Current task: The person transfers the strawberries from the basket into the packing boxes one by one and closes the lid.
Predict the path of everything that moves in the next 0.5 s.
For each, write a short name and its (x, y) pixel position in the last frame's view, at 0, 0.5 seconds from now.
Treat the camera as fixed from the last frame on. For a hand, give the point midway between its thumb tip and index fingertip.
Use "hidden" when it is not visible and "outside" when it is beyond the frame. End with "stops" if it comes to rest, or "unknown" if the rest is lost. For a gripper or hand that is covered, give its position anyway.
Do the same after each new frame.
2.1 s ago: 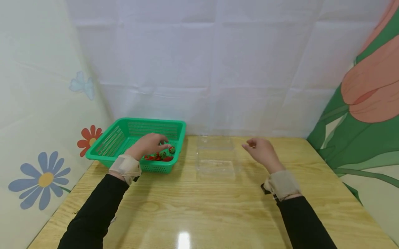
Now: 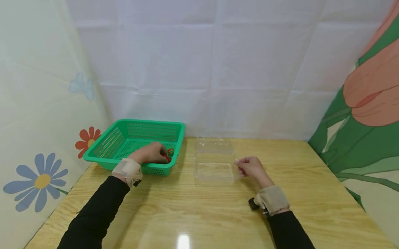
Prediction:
large red strawberry: (167, 158) (173, 142)
left hand: (176, 160) (185, 144)

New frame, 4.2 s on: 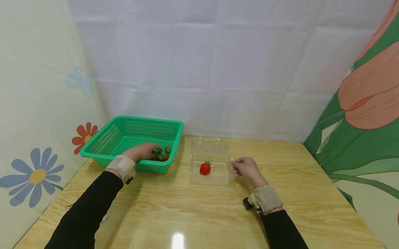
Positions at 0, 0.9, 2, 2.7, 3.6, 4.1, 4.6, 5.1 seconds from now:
small strawberry with green leaves: hidden (157, 153) (192, 148) (217, 167) (216, 173) stops
left hand: (168, 154) (167, 155) (201, 151) (226, 168) (225, 173) (225, 170) (203, 150) unknown

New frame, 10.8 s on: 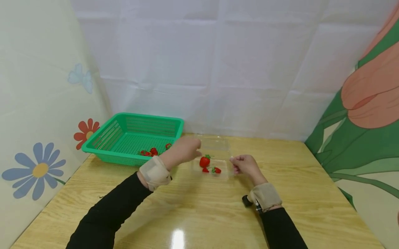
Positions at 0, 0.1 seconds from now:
left hand: (206, 155) (198, 150)

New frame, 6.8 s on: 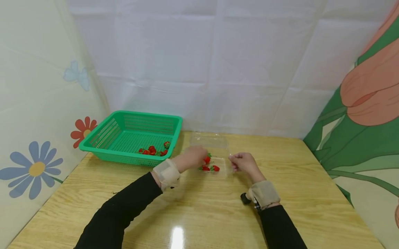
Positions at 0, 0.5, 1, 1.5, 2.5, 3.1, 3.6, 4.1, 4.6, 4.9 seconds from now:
small strawberry with stem: hidden hidden hidden hidden hidden (136, 148) (171, 138) (203, 148) (217, 156) (217, 159)
left hand: (211, 161) (183, 139) (153, 150) (149, 149) (149, 153) (149, 149) (180, 144) (211, 153) (222, 160) (222, 161)

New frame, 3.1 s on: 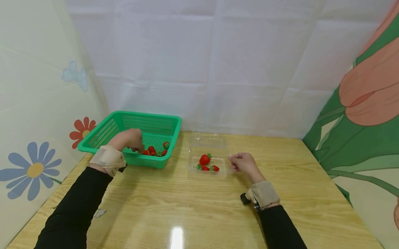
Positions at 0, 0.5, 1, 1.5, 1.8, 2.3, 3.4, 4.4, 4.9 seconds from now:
small strawberry with stem: (135, 149) (170, 138) (203, 148) (216, 156) (217, 159) hidden hidden (213, 164) (213, 164)
left hand: (148, 149) (179, 145) (210, 153) (221, 160) (221, 161) (222, 162) (222, 165) (209, 141) unknown

